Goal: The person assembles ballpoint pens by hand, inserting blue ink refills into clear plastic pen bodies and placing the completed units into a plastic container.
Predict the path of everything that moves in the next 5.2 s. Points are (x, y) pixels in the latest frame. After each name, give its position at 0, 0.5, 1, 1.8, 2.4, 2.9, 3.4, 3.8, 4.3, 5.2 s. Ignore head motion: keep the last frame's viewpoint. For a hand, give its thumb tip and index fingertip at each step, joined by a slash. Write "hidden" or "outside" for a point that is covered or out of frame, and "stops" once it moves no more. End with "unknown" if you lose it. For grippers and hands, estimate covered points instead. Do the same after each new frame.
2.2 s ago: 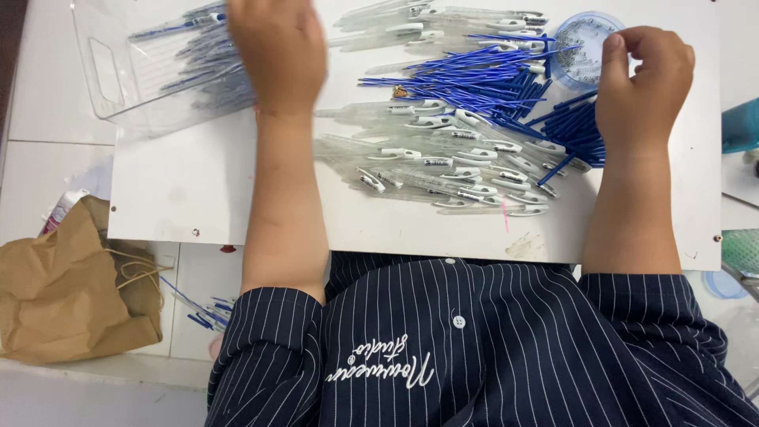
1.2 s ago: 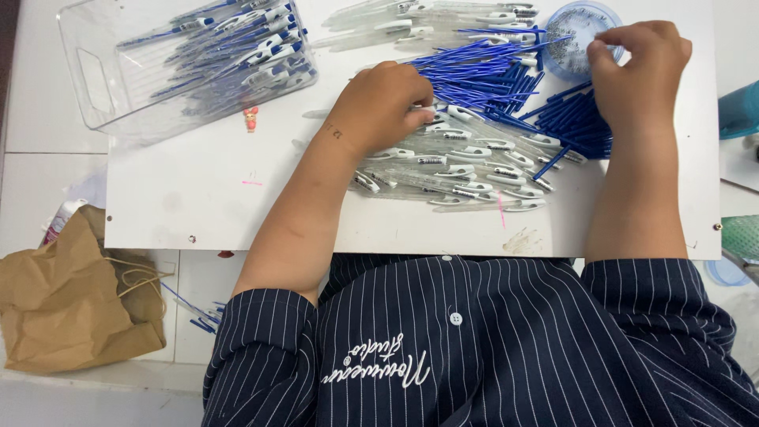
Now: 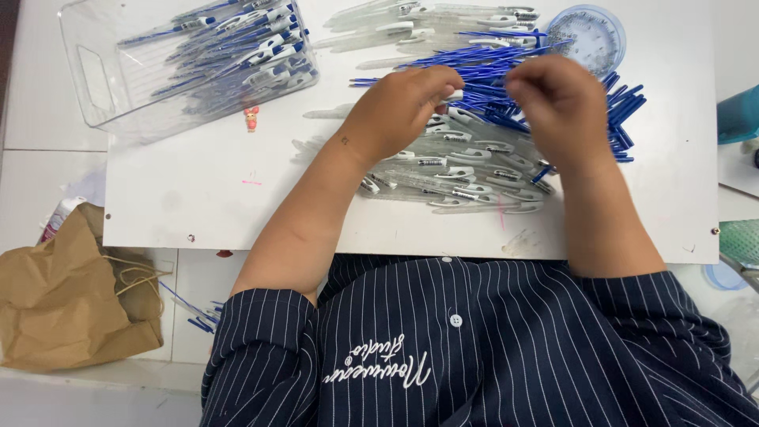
clear pen body with white clip: (439, 97) (445, 105) (442, 86) (423, 71) (431, 85) (437, 100) (416, 53) (418, 66) (413, 67) (449, 104)
dark blue pen plunger: hidden hidden hidden hidden hidden hidden hidden (565, 92) (541, 60) (487, 105)
left hand: (443, 90)/(458, 90) (451, 95)/(461, 99) (449, 81)/(448, 89) (425, 57)/(420, 72) (437, 73)/(432, 82) (445, 89)/(437, 99) (413, 42)/(419, 54) (419, 48)/(411, 70) (438, 65)/(428, 67) (456, 118)/(475, 50)
right hand: (513, 83)/(509, 79) (481, 103)/(475, 103) (483, 94)/(484, 74) (490, 90)/(488, 89) (495, 80)/(491, 80) (492, 89)/(484, 90) (561, 48)/(557, 36) (579, 95)/(554, 90) (558, 73)/(550, 60) (494, 100)/(485, 87)

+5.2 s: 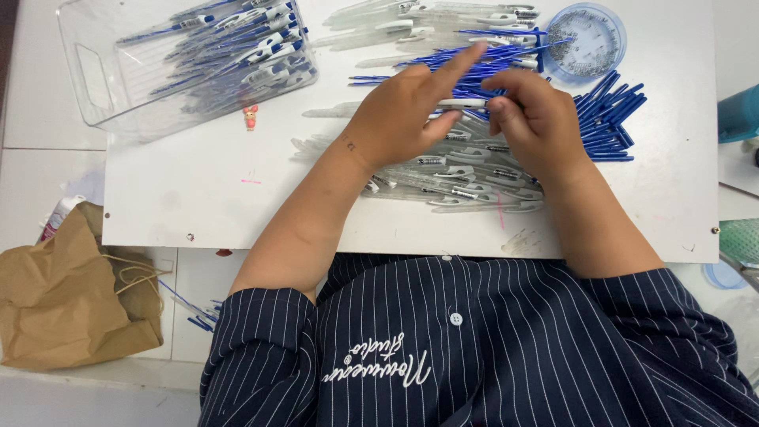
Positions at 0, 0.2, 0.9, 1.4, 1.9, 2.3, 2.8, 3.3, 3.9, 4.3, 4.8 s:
clear pen body with white clip: (451, 103) (453, 106) (448, 89) (449, 93) (455, 95) (461, 99) (414, 31) hidden hidden hidden hidden
clear pen body with white clip: (370, 32) (370, 32) (370, 32) (370, 32) (370, 32) (370, 32) (370, 32) (370, 32) (370, 32) (395, 33) (401, 40)
dark blue pen plunger: (489, 104) (490, 106) (497, 81) (492, 92) (487, 95) (491, 99) hidden hidden hidden hidden hidden
left hand: (457, 117)/(477, 50) (456, 120)/(479, 47) (451, 100)/(444, 87) (450, 102)/(451, 91) (452, 108)/(464, 86) (454, 111)/(467, 95) (380, 52)/(416, 23) outside (355, 63)/(379, 25) (346, 64)/(377, 42) (354, 63)/(388, 45)
right hand: (496, 100)/(487, 87) (495, 97)/(488, 75) (516, 81)/(510, 79) (511, 98)/(504, 93) (498, 93)/(494, 99) (501, 88)/(495, 112) (541, 57)/(529, 48) (571, 42)/(570, 46) (571, 53)/(571, 46) stops

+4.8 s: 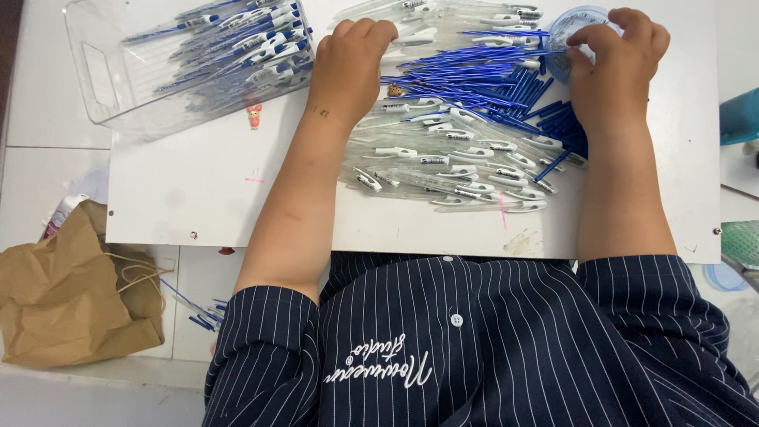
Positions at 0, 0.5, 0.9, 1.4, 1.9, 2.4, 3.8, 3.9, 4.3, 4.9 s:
clear pen body with white clip: (403, 42) (408, 39) (427, 47) (445, 63) (418, 29) (428, 47) (456, 79) (456, 79) (458, 82) (461, 86)
thin blue ink refill: (534, 52) (546, 32) (523, 42) (491, 59) (417, 32) hidden hidden hidden hidden hidden
dark blue pen plunger: hidden hidden hidden hidden hidden (530, 62) (507, 77) (506, 77) (502, 81) (504, 87)
left hand: (355, 62)/(390, 44) (374, 61)/(407, 39) (384, 72)/(423, 45) (408, 76)/(438, 58) (408, 40)/(418, 20) (421, 57)/(428, 42) (444, 85)/(452, 76) (445, 87)/(452, 77) (448, 88)/(456, 78) (455, 94)/(461, 84)
right hand: (576, 51)/(573, 42) (602, 33)/(592, 27) (584, 41)/(573, 39) (537, 53)/(528, 55) (528, 79)/(526, 66) (536, 61)/(533, 59) (523, 69)/(520, 87) (523, 68)/(516, 90) (508, 85)/(506, 77) (511, 75)/(499, 102)

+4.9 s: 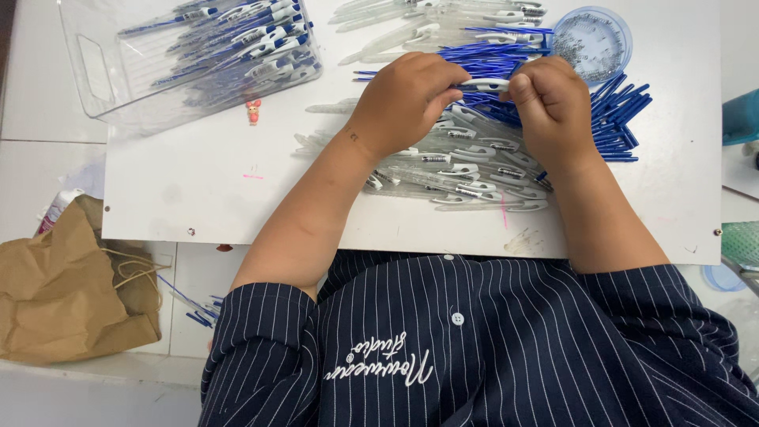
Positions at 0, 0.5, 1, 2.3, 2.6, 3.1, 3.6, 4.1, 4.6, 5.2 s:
clear pen body with white clip: (471, 84) (473, 84) (461, 75) (460, 80) (461, 79) (465, 81) (457, 72) (432, 59) (438, 61) (438, 53)
dark blue pen plunger: (508, 85) (511, 79) (514, 72) (507, 77) (505, 80) (509, 81) (521, 67) hidden hidden hidden
left hand: (459, 93)/(465, 82) (461, 94)/(468, 80) (440, 84)/(449, 78) (427, 86)/(447, 87) (442, 84)/(451, 75) (448, 86)/(452, 81) (439, 77)/(448, 70) (418, 69)/(425, 57) (422, 72)/(430, 59) (420, 64)/(430, 56)
right hand: (515, 74)/(503, 101) (523, 68)/(510, 104) (529, 67)/(526, 73) (523, 81)/(521, 73) (520, 78)/(515, 79) (520, 70)/(512, 99) (534, 62)/(522, 86) (540, 79)/(537, 73) (508, 99)/(509, 86) (569, 60)/(561, 58)

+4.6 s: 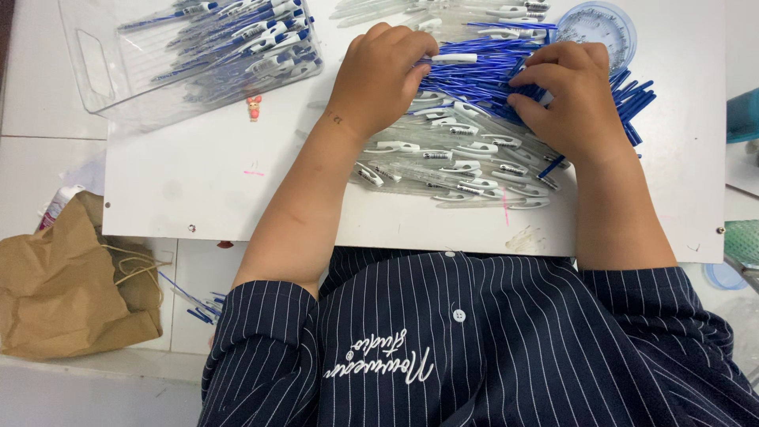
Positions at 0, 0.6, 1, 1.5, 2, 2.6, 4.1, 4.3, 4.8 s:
clear pen body with white clip: (440, 58) (441, 50) (438, 49) (439, 46) (409, 43) (430, 62) (459, 55) (464, 65) (466, 74)
thin blue ink refill: hidden (525, 52) (536, 44) (501, 57) hidden hidden hidden hidden hidden
left hand: (424, 69)/(432, 56) (422, 61)/(432, 53) (415, 59)/(430, 50) (421, 58)/(430, 47) (413, 21)/(410, 1) (397, 52)/(428, 62) (440, 65)/(446, 56) (445, 73)/(454, 66) (448, 82)/(457, 70)
right hand: (511, 97)/(511, 83) (573, 57)/(565, 55) (596, 49)/(584, 46) (542, 69)/(540, 67) (521, 91)/(524, 78) (541, 63)/(545, 58) (520, 72)/(515, 68) (519, 71)/(512, 66) (507, 75)/(506, 73)

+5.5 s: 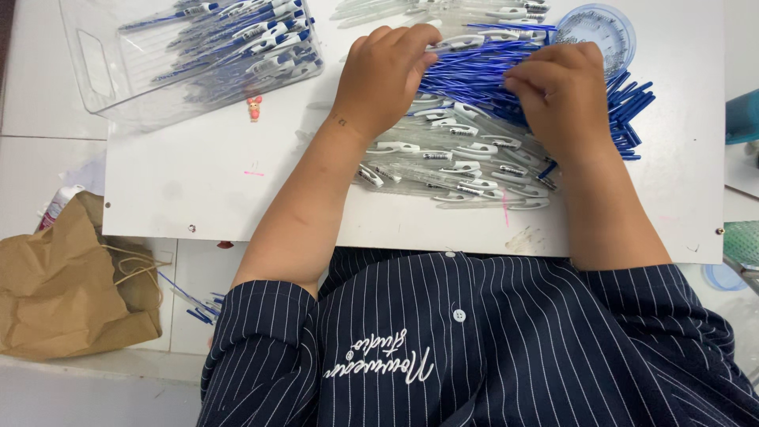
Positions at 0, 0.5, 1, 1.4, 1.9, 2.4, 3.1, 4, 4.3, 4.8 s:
clear pen body with white clip: (445, 44) (443, 44) (459, 76) (425, 17) (454, 56) (460, 66) (466, 89) stops
dark blue pen plunger: hidden hidden hidden hidden (528, 61) (516, 71) (498, 90) (507, 83) (507, 84) hidden
left hand: (431, 57)/(435, 46) (425, 56)/(431, 47) (444, 82)/(451, 73) (417, 36)/(413, 15) (436, 66)/(444, 54) (444, 76)/(452, 61) (457, 95)/(463, 89) stops
right hand: (508, 77)/(506, 74) (561, 53)/(547, 52) (497, 83)/(500, 62) (538, 79)/(544, 75) (545, 74)/(537, 68) (521, 79)/(521, 75) (510, 88)/(498, 82) (520, 80)/(513, 90) (519, 78)/(511, 98) (517, 75)/(504, 116)

